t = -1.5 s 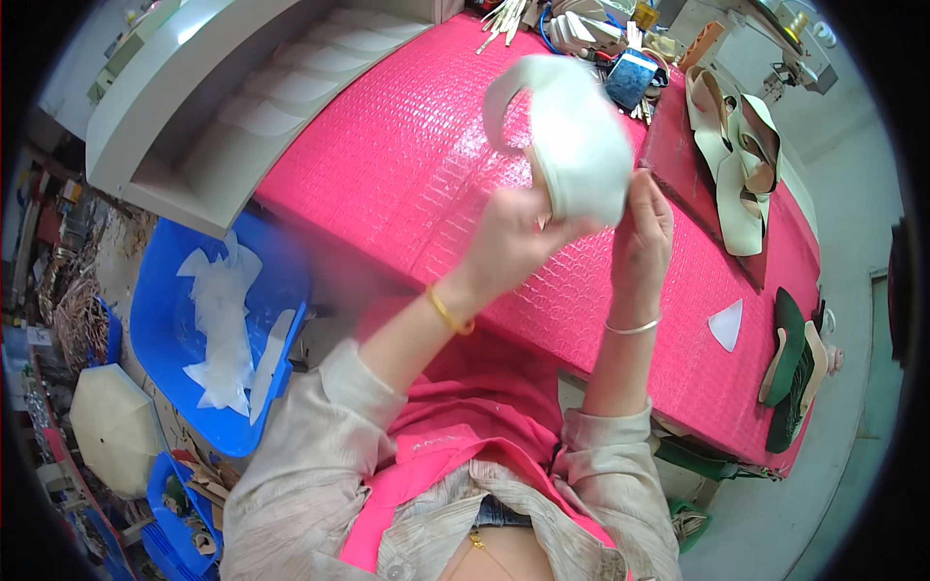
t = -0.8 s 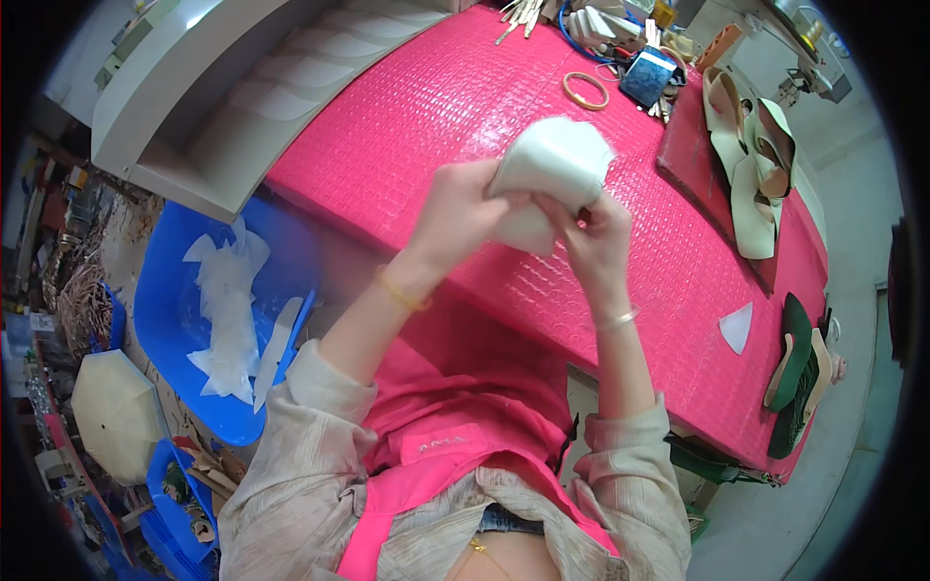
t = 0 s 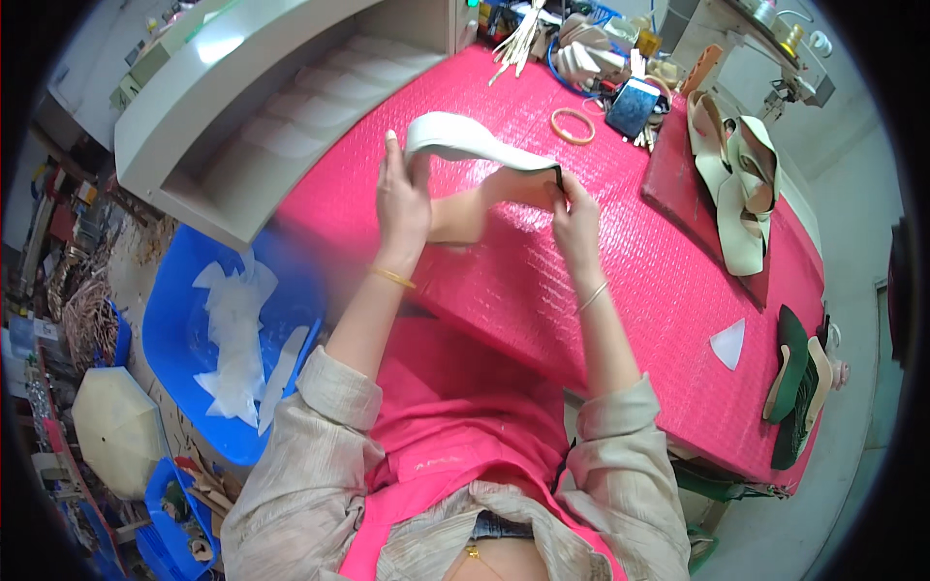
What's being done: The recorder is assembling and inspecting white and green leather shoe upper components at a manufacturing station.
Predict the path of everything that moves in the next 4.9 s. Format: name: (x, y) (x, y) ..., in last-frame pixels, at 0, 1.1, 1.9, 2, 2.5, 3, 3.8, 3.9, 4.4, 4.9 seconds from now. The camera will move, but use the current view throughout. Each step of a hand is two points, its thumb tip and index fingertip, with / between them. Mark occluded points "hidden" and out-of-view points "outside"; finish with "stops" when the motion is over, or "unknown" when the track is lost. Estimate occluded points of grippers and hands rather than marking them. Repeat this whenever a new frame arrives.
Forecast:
white and green leather shoe upper: (480, 163) (661, 295) (587, 231) (588, 239) (562, 231) (515, 251) (545, 199) (523, 229) (500, 226) (505, 228)
left hand: (423, 154)/(388, 134) (595, 153)/(628, 193) (541, 284)/(581, 268) (537, 261)/(589, 259) (541, 272)/(558, 255) (531, 332)/(534, 285) (532, 260)/(539, 254) (511, 294)/(518, 286) (516, 278)/(509, 268) (515, 269)/(504, 259)
right hand: (552, 191)/(553, 171) (689, 162)/(665, 158) (647, 159)/(636, 178) (636, 155)/(626, 179) (614, 218)/(635, 221) (534, 258)/(529, 255) (592, 269)/(577, 255) (571, 296)/(556, 279) (559, 269)/(555, 265) (548, 276)/(558, 262)

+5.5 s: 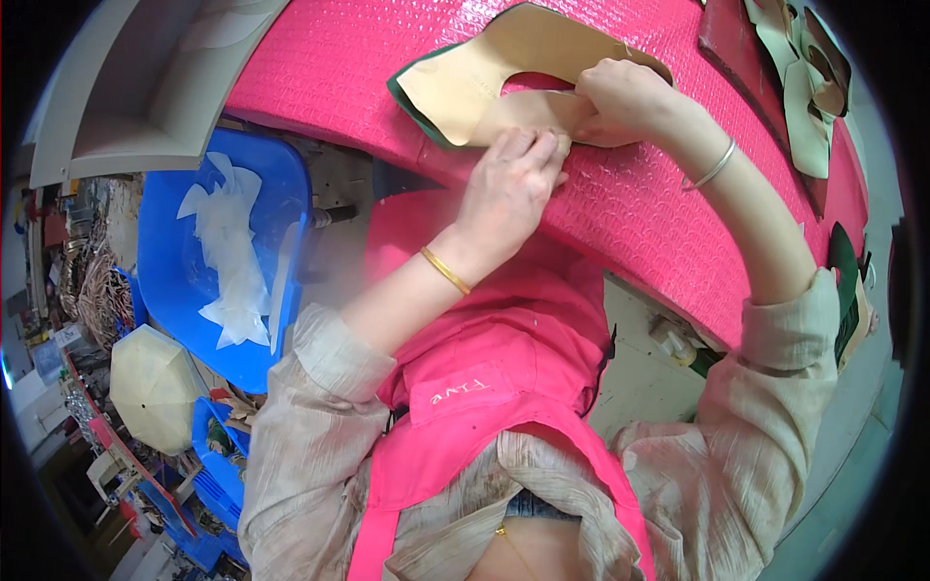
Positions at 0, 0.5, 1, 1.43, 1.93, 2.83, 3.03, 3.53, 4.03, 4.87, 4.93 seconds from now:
white and green leather shoe upper: (520, 73) (528, 72) (553, 75) (584, 77) (696, 92) (660, 87) (656, 80) (681, 74) (595, 106) (613, 106) (610, 107)
left hand: (561, 176)/(564, 140) (593, 175)/(601, 142) (629, 177)/(640, 145) (646, 173)/(654, 143) (627, 172)/(623, 166) (633, 185)/(643, 156) (636, 183)/(645, 153) (624, 163)/(615, 162) (534, 206)/(546, 176) (575, 214)/(591, 178) (577, 214)/(592, 178)
right hand: (591, 116)/(602, 109) (616, 127)/(618, 114) (637, 132)/(635, 115) (661, 122)/(655, 113) (680, 133)/(672, 133) (645, 136)/(637, 125) (651, 133)/(640, 118) (682, 150)/(671, 133) (588, 150)/(577, 124) (617, 155)/(607, 130) (621, 151)/(612, 128)

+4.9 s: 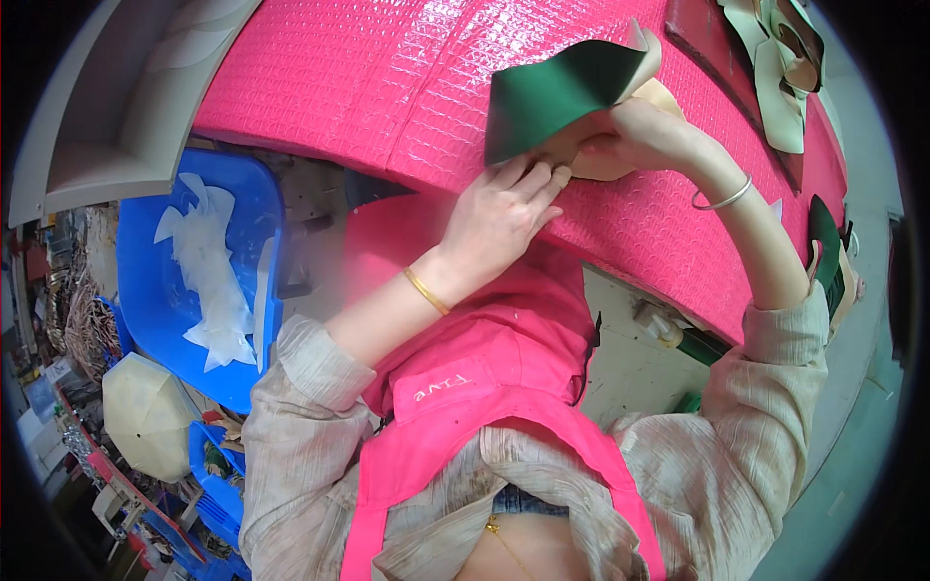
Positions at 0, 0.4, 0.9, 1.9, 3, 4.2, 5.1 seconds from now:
white and green leather shoe upper: (578, 99) (597, 91) (626, 119) (650, 143) (666, 148) (637, 98) (639, 127)
left hand: (551, 209)/(564, 171) (579, 206)/(593, 176) (601, 213)/(613, 179) (622, 216)/(631, 184) (652, 226)/(662, 199) (570, 251)/(589, 223) (617, 248)/(636, 214)
right hand: (591, 142)/(581, 119) (611, 161)/(613, 153) (639, 157)/(635, 155) (658, 167)/(660, 154) (677, 172)/(670, 151) (666, 218)/(662, 197) (677, 245)/(668, 220)

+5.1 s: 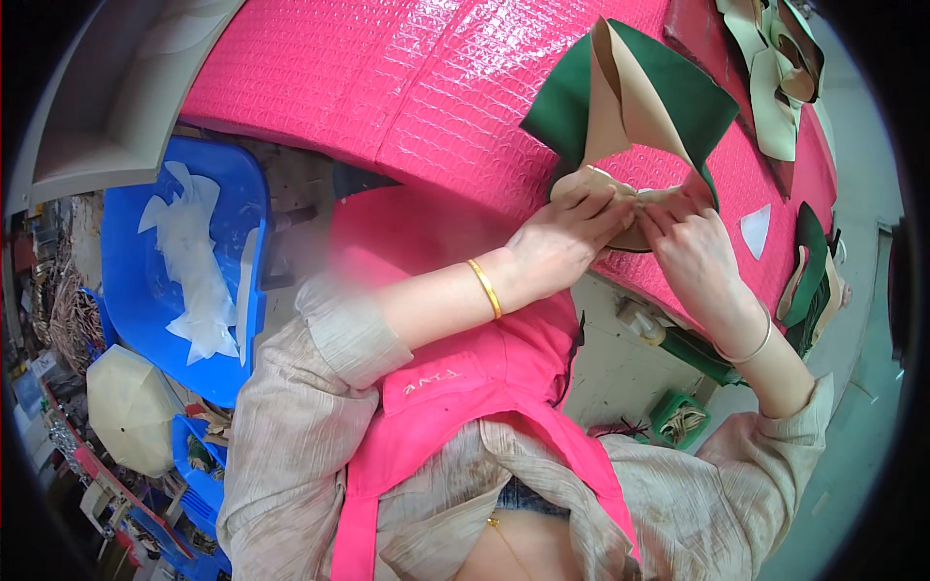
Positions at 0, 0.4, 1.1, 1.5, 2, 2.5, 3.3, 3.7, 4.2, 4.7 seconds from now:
white and green leather shoe upper: (632, 128) (648, 127) (547, 96) (512, 108) (554, 169) (574, 166) (568, 177) (577, 195) (578, 189) (582, 196)
left hand: (605, 248)/(625, 215) (609, 241)/(628, 207) (518, 168)/(552, 140) (402, 37)/(389, 22) (610, 32)/outside (497, 152)/(502, 128) (541, 236)/(541, 215) (532, 235)/(540, 194) (544, 200)/(543, 164) (561, 180)/(569, 137)
right hand: (664, 247)/(656, 222) (671, 229)/(663, 209) (589, 86)/(597, 113) (538, 97)/(544, 75) (627, 124)/(627, 98) (614, 149)/(585, 116) (616, 89)/(618, 38) (548, 171)/(547, 154) (545, 124)/(541, 106) (566, 123)/(569, 98)

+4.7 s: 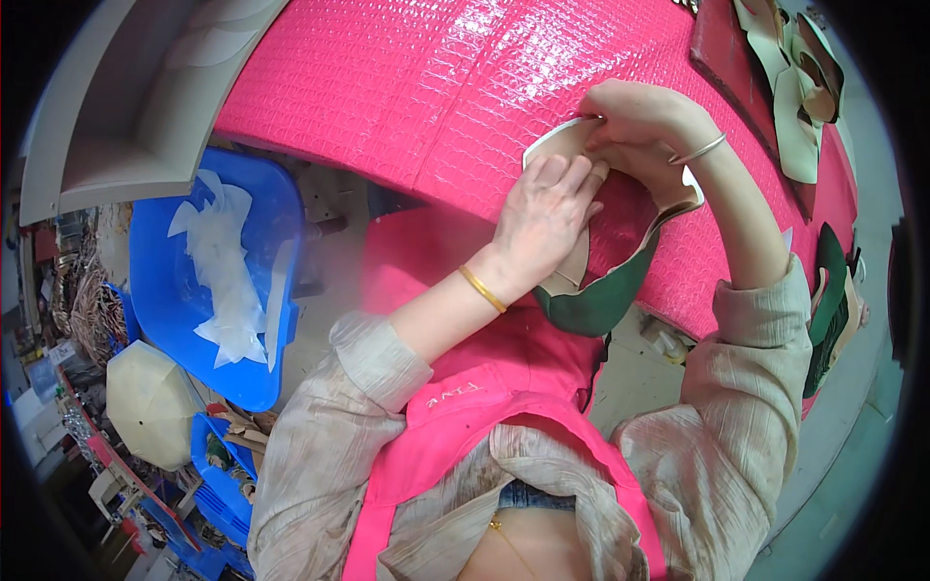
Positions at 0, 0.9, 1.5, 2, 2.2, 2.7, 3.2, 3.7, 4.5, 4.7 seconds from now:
white and green leather shoe upper: (610, 225) (617, 221) (637, 207) (633, 223) (632, 222) (649, 216) (633, 231) (630, 252) (628, 264) (629, 265)
left hand: (591, 210)/(599, 168) (604, 191)/(616, 163) (611, 220)/(612, 175) (632, 207)/(643, 174) (635, 208)/(647, 179) (637, 209)/(649, 182) (683, 145)/(689, 126) (670, 203)/(683, 195) (689, 226)/(683, 214) (672, 204)/(677, 193)
right hand: (597, 152)/(599, 126) (629, 151)/(644, 137) (644, 167)/(643, 151) (650, 163)/(662, 152) (663, 168)/(668, 153) (689, 210)/(690, 184) (671, 222)/(675, 220) (692, 251)/(688, 222) (700, 237)/(702, 231) (679, 274)/(683, 269)

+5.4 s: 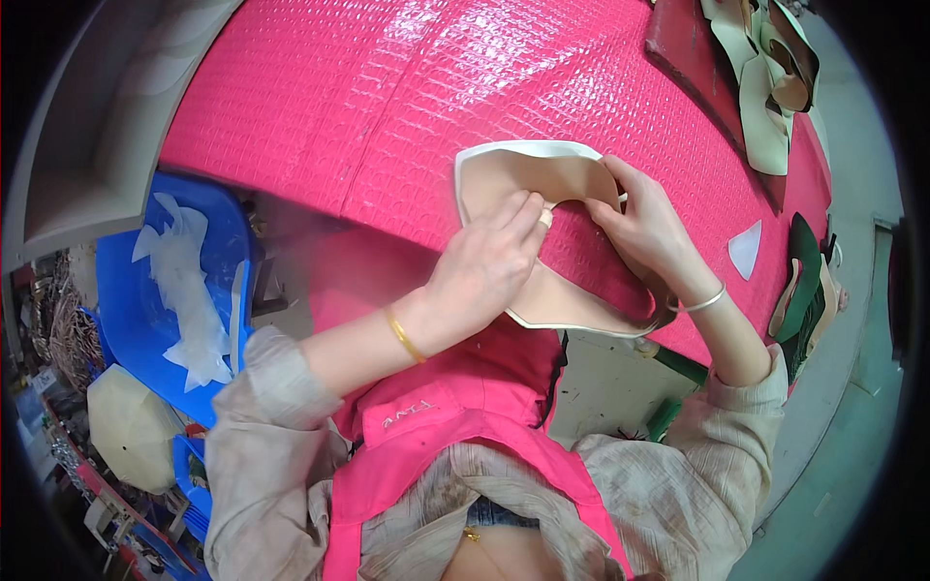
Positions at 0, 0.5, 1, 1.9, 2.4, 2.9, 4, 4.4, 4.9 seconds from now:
white and green leather shoe upper: (564, 232) (570, 229) (572, 231) (588, 228) (594, 230) (586, 241) (560, 242) (565, 211) (560, 165)
left hand: (538, 254)/(548, 227) (527, 229)/(543, 191) (534, 238)/(551, 196) (569, 222)/(585, 193) (591, 226)/(603, 197) (584, 237)/(602, 218) (528, 203)/(554, 170) (525, 150)/(549, 132) (482, 254)/(489, 220)
right hand: (584, 205)/(591, 172) (590, 188)/(603, 176) (591, 183)/(605, 172) (613, 192)/(631, 190) (626, 194)/(645, 182) (638, 284)/(654, 232) (578, 247)/(566, 199) (641, 207)/(644, 173) (588, 244)/(599, 197)

